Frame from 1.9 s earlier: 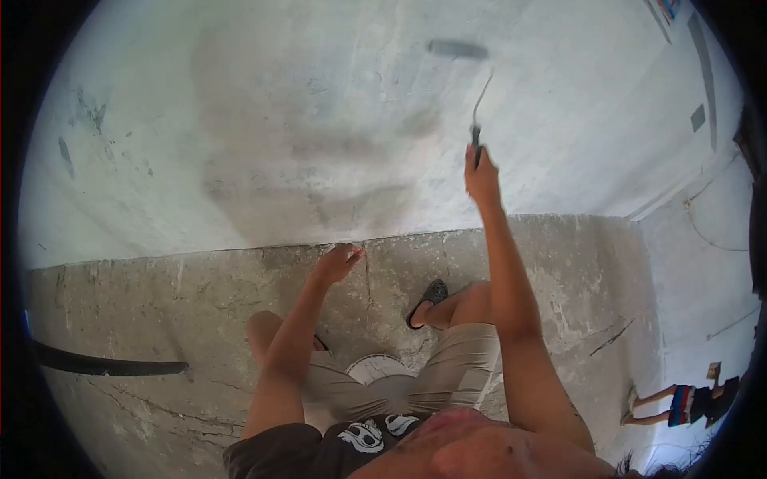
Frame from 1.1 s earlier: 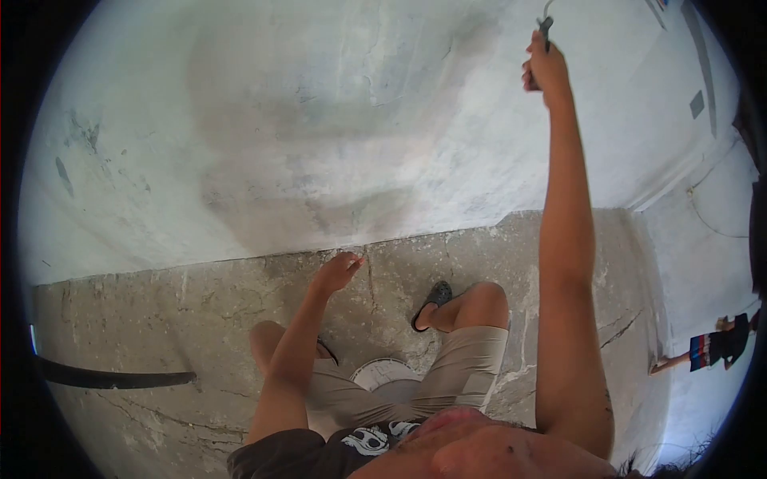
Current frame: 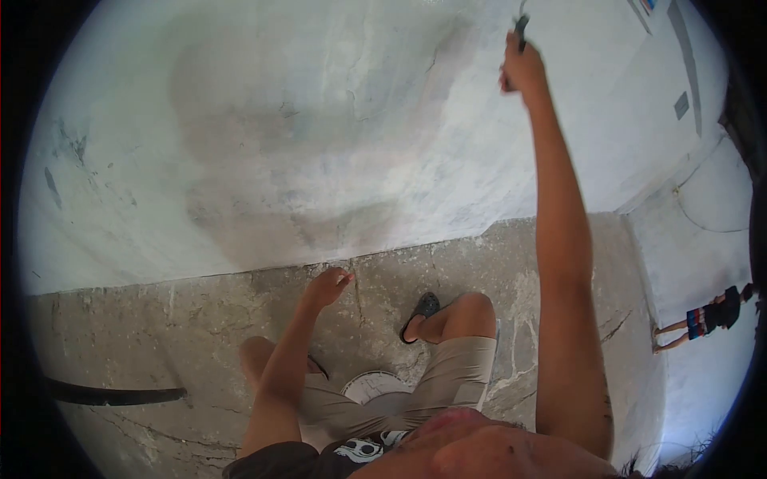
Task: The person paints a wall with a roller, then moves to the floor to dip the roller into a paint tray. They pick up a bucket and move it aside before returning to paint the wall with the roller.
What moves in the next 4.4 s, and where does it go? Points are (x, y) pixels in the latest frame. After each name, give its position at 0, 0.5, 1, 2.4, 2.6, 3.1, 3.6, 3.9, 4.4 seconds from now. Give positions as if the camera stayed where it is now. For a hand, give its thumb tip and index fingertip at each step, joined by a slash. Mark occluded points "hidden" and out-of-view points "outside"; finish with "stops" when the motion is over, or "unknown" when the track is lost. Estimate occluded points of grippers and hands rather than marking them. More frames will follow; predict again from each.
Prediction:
small paint roller with black handle: (521, 19) (532, 20) (446, 133) (439, 95) (435, 159) (445, 176) (370, 216) (421, 191) (358, 209)
left hand: (350, 277)/(344, 275) (353, 281)/(346, 281) (353, 280)/(346, 280) (351, 280)/(343, 279) (354, 282)/(347, 282) (350, 281)/(344, 283) (320, 249)/(313, 253) (320, 250)/(313, 253) (291, 238)/(286, 244)
right hand: (505, 32)/(507, 57) (522, 32)/(524, 57) (427, 180)/(431, 190) (430, 145)/(436, 153) (428, 205)/(435, 211) (426, 213)/(419, 229) (357, 247)/(346, 263) (411, 207)/(392, 218) (349, 231)/(331, 246)

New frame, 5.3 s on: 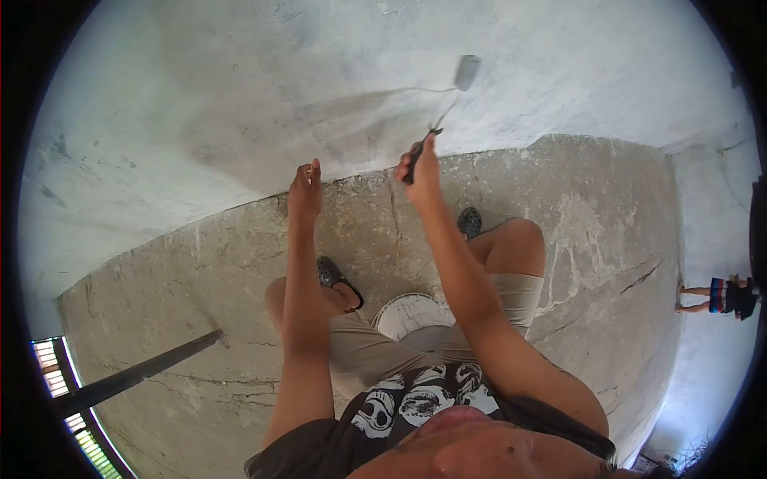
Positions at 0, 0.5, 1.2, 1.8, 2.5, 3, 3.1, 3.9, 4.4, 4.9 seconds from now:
small paint roller with black handle: (446, 114) (399, 124) (438, 122) (455, 130) (431, 135) (413, 140) (431, 134) (442, 134) (390, 150) (451, 135)
left hand: (316, 162)/(310, 168) (322, 162)/(316, 168) (327, 165)/(319, 170) (336, 168)/(327, 170) (334, 168)/(325, 168) (339, 169)/(330, 169) (337, 169)/(328, 171) (336, 170)/(327, 171) (342, 170)/(334, 171) (342, 168)/(333, 170)
right hand: (433, 136)/(414, 150) (390, 151)/(370, 170) (428, 146)/(410, 165) (447, 151)/(431, 163) (432, 164)/(417, 186) (420, 168)/(408, 193) (429, 162)/(414, 184) (443, 160)/(426, 182) (407, 174)/(403, 200) (451, 164)/(435, 184)

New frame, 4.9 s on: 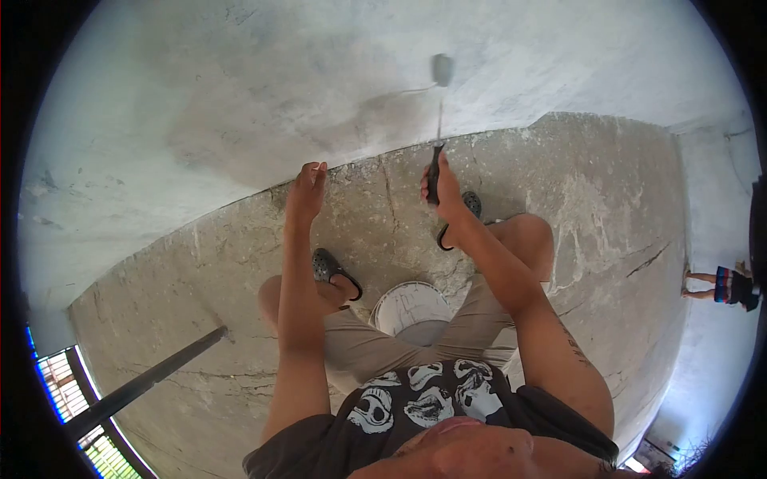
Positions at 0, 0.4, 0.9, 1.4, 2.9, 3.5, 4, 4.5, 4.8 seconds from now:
small paint roller with black handle: (440, 122) (455, 124) (410, 137) (416, 135) (453, 128) (445, 130) (397, 147) (434, 135) (429, 139)
right hand: (441, 154)/(425, 175) (446, 143)/(438, 157) (405, 176)/(409, 189) (409, 179)/(413, 189) (436, 158)/(436, 168) (429, 167)/(431, 177) (405, 186)/(411, 195) (421, 172)/(424, 181) (424, 175)/(426, 185)

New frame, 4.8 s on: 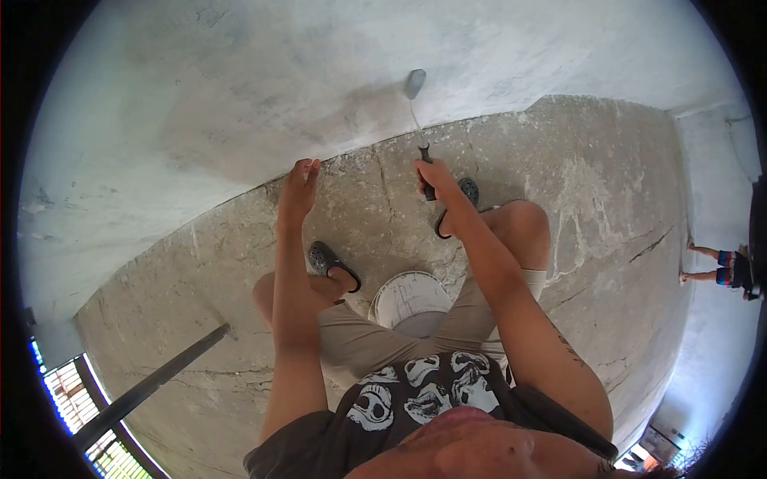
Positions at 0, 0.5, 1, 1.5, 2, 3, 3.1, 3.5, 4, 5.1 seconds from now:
small paint roller with black handle: (419, 126) (411, 125) (368, 135) (412, 128) (440, 123) (397, 129) (409, 125) (426, 125) (382, 138) (384, 141)
right hand: (416, 163)/(418, 174) (402, 160)/(406, 170) (386, 168)/(398, 176) (418, 165)/(424, 173) (434, 151)/(435, 161) (411, 167)/(419, 167) (421, 165)/(427, 169) (422, 161)/(425, 173) (398, 170)/(403, 181) (397, 172)/(401, 179)

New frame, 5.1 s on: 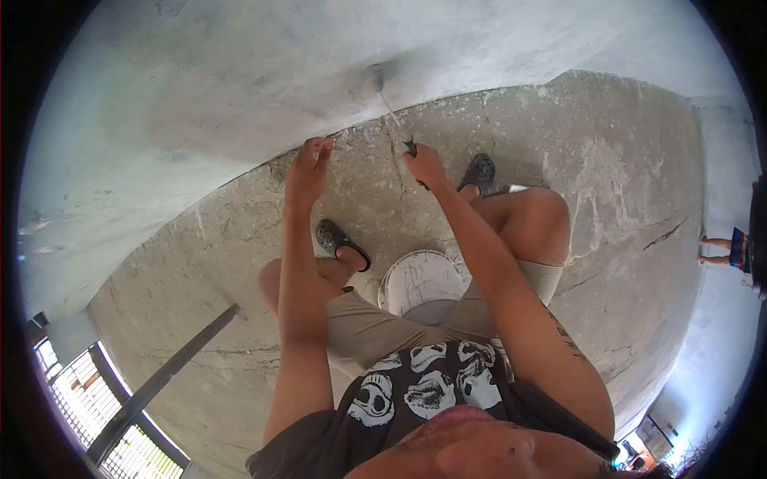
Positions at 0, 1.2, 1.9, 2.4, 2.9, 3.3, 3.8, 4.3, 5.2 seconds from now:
small paint roller with black handle: (394, 116) (384, 124) (425, 116) (401, 121) (389, 127) (430, 112) (471, 102) (491, 109) (358, 144)
right hand: (409, 151)/(414, 158) (398, 156)/(405, 161) (422, 148)/(424, 153) (411, 152)/(417, 155) (397, 160)/(402, 160) (422, 143)/(426, 150) (457, 126)/(457, 137) (465, 127)/(463, 137) (378, 169)/(386, 170)

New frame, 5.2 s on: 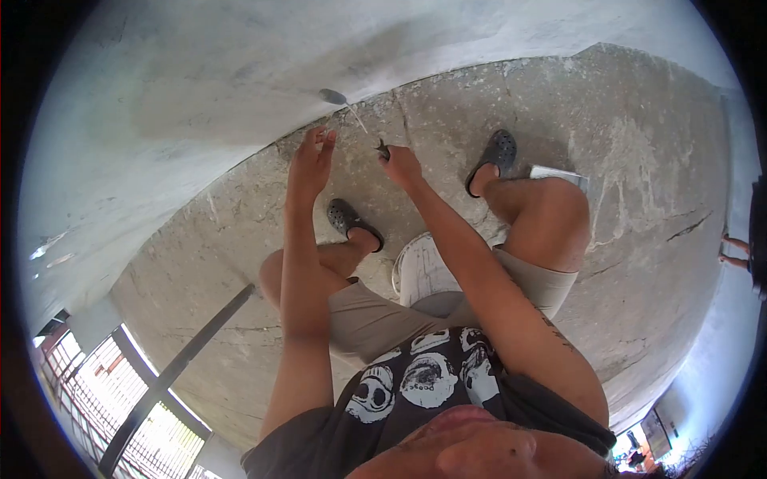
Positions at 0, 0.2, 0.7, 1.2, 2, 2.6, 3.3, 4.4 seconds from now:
small paint roller with black handle: (361, 123) (454, 100) (353, 145) (421, 102) (361, 173) (343, 220) (447, 275) (540, 216)
white plastic paint bucket: (429, 271) (429, 271) (429, 271) (429, 271) (433, 293) (359, 276) (324, 278) (331, 273)
left hand: (331, 135)/(321, 129) (325, 136)/(315, 131) (322, 141)/(309, 137) (426, 287)/(411, 272) (412, 303)/(411, 305) (318, 312)/(318, 313) (278, 299)/(271, 296) (334, 278)/(314, 252)
right hand: (384, 150)/(393, 150) (435, 127)/(436, 136) (364, 170)/(377, 177) (449, 138)/(476, 149) (386, 195)/(405, 196) (360, 254)/(383, 258) (450, 324)/(458, 329) (533, 236)/(534, 238)

